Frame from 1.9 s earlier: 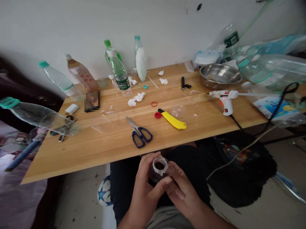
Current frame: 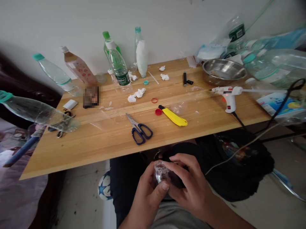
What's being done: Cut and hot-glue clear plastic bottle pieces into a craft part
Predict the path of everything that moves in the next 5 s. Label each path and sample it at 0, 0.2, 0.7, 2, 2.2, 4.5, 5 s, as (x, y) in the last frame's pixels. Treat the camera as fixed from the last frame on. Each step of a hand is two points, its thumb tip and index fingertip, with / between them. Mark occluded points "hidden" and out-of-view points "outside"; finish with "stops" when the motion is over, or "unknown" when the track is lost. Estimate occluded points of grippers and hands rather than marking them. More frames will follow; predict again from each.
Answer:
clear plastic bottle piece: (164, 174) (165, 174) (166, 175) (163, 175) (163, 174) (112, 170) (106, 147)
left hand: (169, 181)/(169, 167) (170, 182)/(171, 168) (170, 181)/(171, 168) (169, 180)/(171, 173) (169, 179)/(171, 173) (116, 176)/(106, 149) (107, 150)/(106, 155)

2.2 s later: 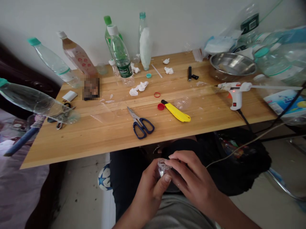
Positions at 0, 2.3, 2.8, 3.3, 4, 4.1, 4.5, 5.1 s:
clear plastic bottle piece: (164, 169) (113, 163) (106, 140) (107, 139) (108, 136) (107, 135) (110, 131) (118, 123)
blue-handled scissors: (139, 122) (139, 122) (139, 122) (139, 122) (139, 122) (139, 122) (136, 121) (148, 116)
left hand: (171, 173)/(173, 168) (117, 168)/(107, 142) (107, 143)/(106, 148) (100, 138)/(101, 135) (107, 135)/(107, 125) (104, 134)/(105, 124) (108, 130)/(108, 122) (120, 125)/(114, 111)

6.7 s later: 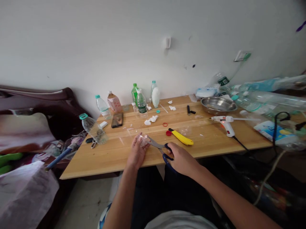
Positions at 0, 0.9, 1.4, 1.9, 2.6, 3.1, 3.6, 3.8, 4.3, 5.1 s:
left hand: (141, 137)/(142, 133) (144, 140)/(143, 135) (144, 139)/(143, 136) (144, 140)/(143, 136) (147, 141)/(145, 134) (148, 141)/(145, 134) (150, 143)/(146, 134) (150, 143)/(145, 134) (152, 145)/(148, 135) (148, 140)/(145, 135)
right hand: (165, 155)/(166, 151) (163, 156)/(167, 157) (163, 156)/(167, 158) (163, 154)/(167, 158) (165, 156)/(167, 156) (166, 155)/(168, 156) (167, 156)/(168, 156) (167, 154)/(170, 156) stops

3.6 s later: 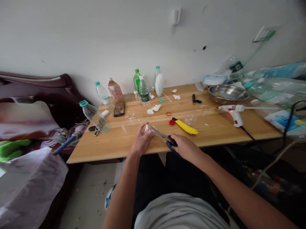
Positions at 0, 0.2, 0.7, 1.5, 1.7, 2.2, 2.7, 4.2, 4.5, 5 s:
blue-handled scissors: (166, 138) (167, 138) (168, 139) (168, 139) (168, 139) (173, 136) (169, 138) (171, 135) (167, 138) (167, 138)
right hand: (169, 144)/(171, 145) (170, 143)/(172, 144) (171, 144)/(174, 145) (170, 145)/(173, 146) (170, 145)/(173, 146) (173, 142)/(176, 143) (172, 145)/(174, 143) (172, 143)/(175, 140) (170, 145)/(171, 141) (169, 145)/(172, 143)

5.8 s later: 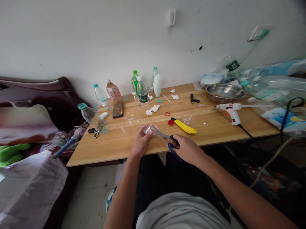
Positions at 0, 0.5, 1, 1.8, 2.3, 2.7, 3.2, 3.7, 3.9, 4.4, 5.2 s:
left hand: (153, 131)/(150, 125) (154, 132)/(149, 125) (152, 130)/(148, 126) (150, 129)/(149, 124) (152, 131)/(152, 125) (153, 131)/(152, 125) (153, 131)/(152, 125) (155, 133)/(152, 126) (155, 134)/(152, 126) (157, 134)/(152, 127) (158, 135)/(152, 126)

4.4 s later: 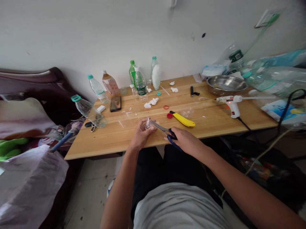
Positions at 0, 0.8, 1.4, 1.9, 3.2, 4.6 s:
clear plastic bottle piece: (149, 125) (146, 125) (150, 124) (149, 125) (148, 124) (155, 133)
blue-handled scissors: (167, 132) (165, 132) (167, 132) (167, 132) (166, 131) (175, 141)
left hand: (155, 127)/(150, 120) (155, 128)/(150, 119) (150, 123)/(150, 117) (151, 124)/(149, 117) (152, 126)/(147, 118) (161, 136)/(153, 126)
right hand: (166, 138)/(171, 138) (165, 138)/(169, 138) (169, 137)/(171, 138) (168, 138)/(171, 138) (167, 137)/(171, 137) (176, 148)/(180, 148)

